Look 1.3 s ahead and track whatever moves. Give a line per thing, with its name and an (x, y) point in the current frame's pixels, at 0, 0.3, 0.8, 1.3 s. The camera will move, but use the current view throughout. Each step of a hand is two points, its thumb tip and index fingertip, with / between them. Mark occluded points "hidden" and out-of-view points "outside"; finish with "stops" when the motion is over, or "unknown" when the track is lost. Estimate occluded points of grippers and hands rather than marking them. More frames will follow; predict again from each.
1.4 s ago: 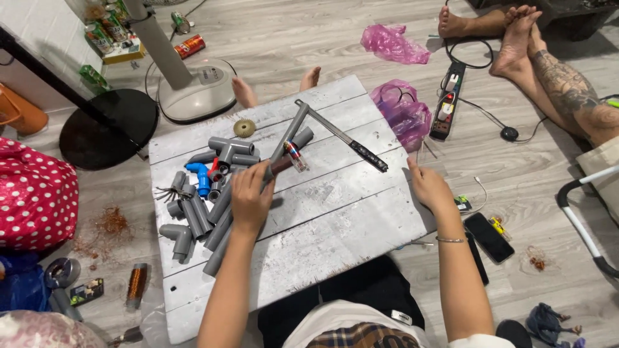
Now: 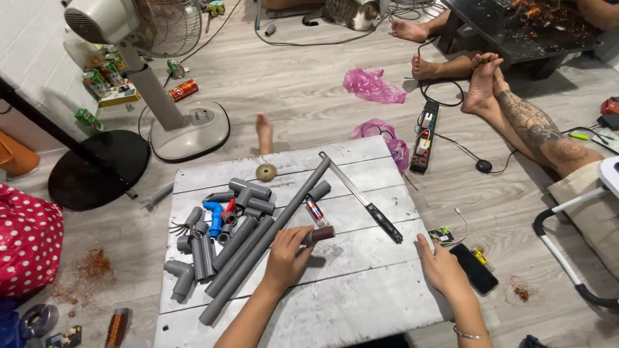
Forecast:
white plank-pattern low table: (295, 246) (287, 234) (285, 217) (306, 207)
rolled reddish-brown sandpaper: (317, 235) (311, 227) (305, 216) (315, 229)
short gray PVC pipe ring: (308, 237) (301, 230) (296, 220) (305, 234)
left hand: (312, 244)/(311, 226) (307, 240)/(305, 220) (304, 228)/(300, 210) (312, 244)/(311, 226)
right hand: (418, 238)/(424, 252) (419, 227)/(425, 248) (416, 211)/(423, 233) (311, 227)/(313, 219)

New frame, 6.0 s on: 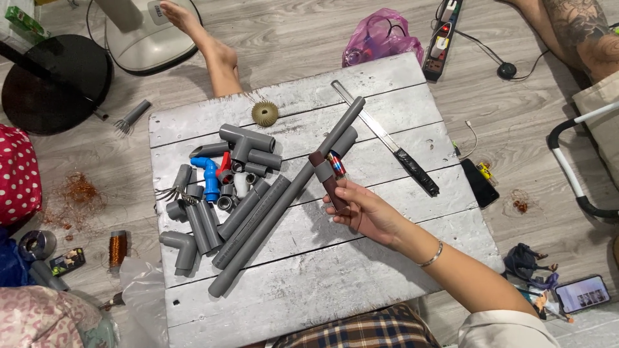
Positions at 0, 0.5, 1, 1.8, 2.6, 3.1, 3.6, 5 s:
rolled reddish-brown sandpaper: (329, 182) (325, 183) (317, 200) (316, 215) (307, 206) (313, 214) (324, 210) (319, 225)
short gray PVC pipe ring: (324, 171) (319, 172) (306, 200) (299, 226) (295, 214) (306, 220) (310, 215) (312, 229)
right hand: (340, 188)/(331, 186) (336, 189)/(329, 187) (333, 196)/(319, 196) (326, 215)/(323, 200) (332, 199)/(323, 186) (326, 213)/(318, 195) (327, 218)/(321, 204) (325, 233)/(320, 221)

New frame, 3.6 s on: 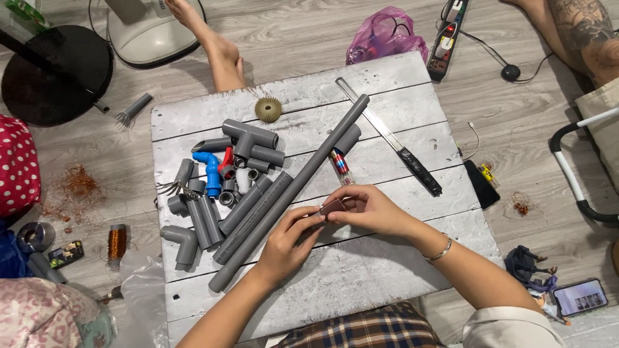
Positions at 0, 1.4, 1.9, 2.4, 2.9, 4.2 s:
rolled reddish-brown sandpaper: (329, 209) (324, 223) (322, 211) (320, 216) (322, 220) (322, 222)
short gray PVC pipe ring: (315, 214) (316, 227) (310, 216) (310, 218) (312, 224) (314, 224)
left hand: (321, 227)/(325, 217) (327, 237)/(317, 220) (316, 226)/(311, 213) (320, 226)/(314, 210) (322, 232)/(317, 218) (322, 235)/(317, 219)
right hand: (332, 217)/(326, 202) (330, 231)/(325, 220) (333, 216)/(323, 199) (330, 226)/(321, 200) (328, 231)/(324, 213) (331, 228)/(326, 215)

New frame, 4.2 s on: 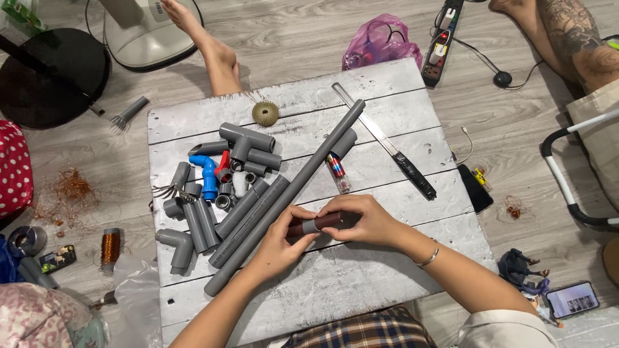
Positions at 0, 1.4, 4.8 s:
rolled reddish-brown sandpaper: (317, 224) (321, 221) (340, 265)
short gray PVC pipe ring: (309, 226) (310, 226) (334, 266)
left hand: (317, 237)/(312, 221) (311, 232)/(308, 223) (326, 264)/(329, 260)

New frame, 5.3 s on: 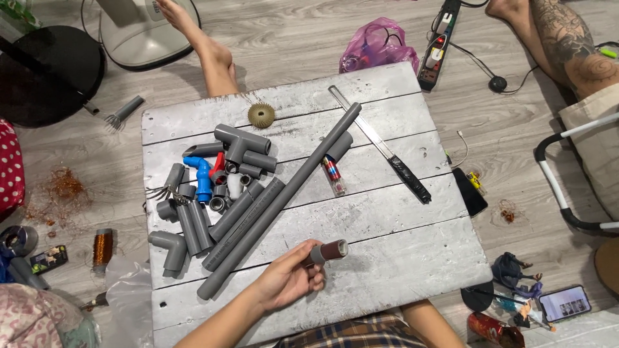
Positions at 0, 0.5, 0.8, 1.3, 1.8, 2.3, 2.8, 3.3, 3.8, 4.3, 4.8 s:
rolled reddish-brown sandpaper: (325, 253) (330, 247) (308, 211) (309, 212) (309, 235) (310, 233) (312, 228) (308, 231) (314, 233) (316, 236) (336, 228)
short gray PVC pipe ring: (317, 254) (320, 246) (298, 219) (304, 213) (305, 236) (307, 236) (304, 233) (304, 235) (303, 238) (313, 238) (317, 233)
left hand: (308, 245)/(326, 245) (314, 237)/(329, 237) (287, 220)/(302, 207) (309, 226)/(307, 208) (313, 243)/(319, 232) (319, 245)/(302, 224) (315, 241)/(310, 233) (317, 242)/(310, 223) (312, 244)/(321, 243) (314, 250)/(310, 240) (317, 255)/(316, 217)

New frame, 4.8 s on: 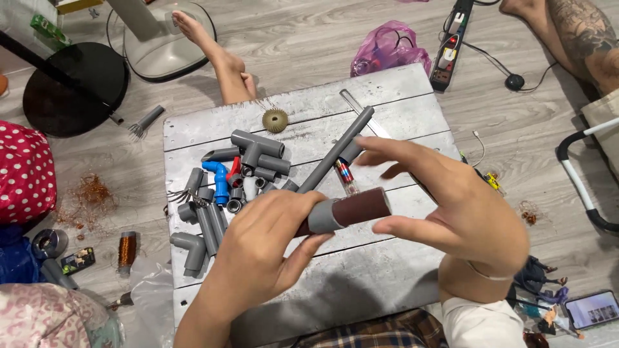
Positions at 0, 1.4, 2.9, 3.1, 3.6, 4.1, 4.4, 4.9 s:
rolled reddish-brown sandpaper: (342, 212) (351, 241) (349, 240) (348, 243) (343, 240) (349, 246) (346, 240) (350, 244)
short gray PVC pipe ring: (324, 217) (331, 244) (325, 245) (327, 244) (321, 244) (327, 250) (323, 245) (329, 249)
left hand: (325, 238)/(323, 201) (334, 254)/(328, 229) (323, 260)/(321, 232) (320, 259)/(323, 234) (318, 262)/(315, 237) (319, 267)/(319, 248) (317, 266)/(315, 249) (321, 268)/(322, 253)
right hand: (373, 239)/(361, 152) (357, 253)/(350, 225) (380, 258)/(359, 222) (371, 275)/(357, 200) (380, 263)/(355, 219) (375, 285)/(363, 195) (372, 288)/(364, 206) (372, 267)/(357, 219)

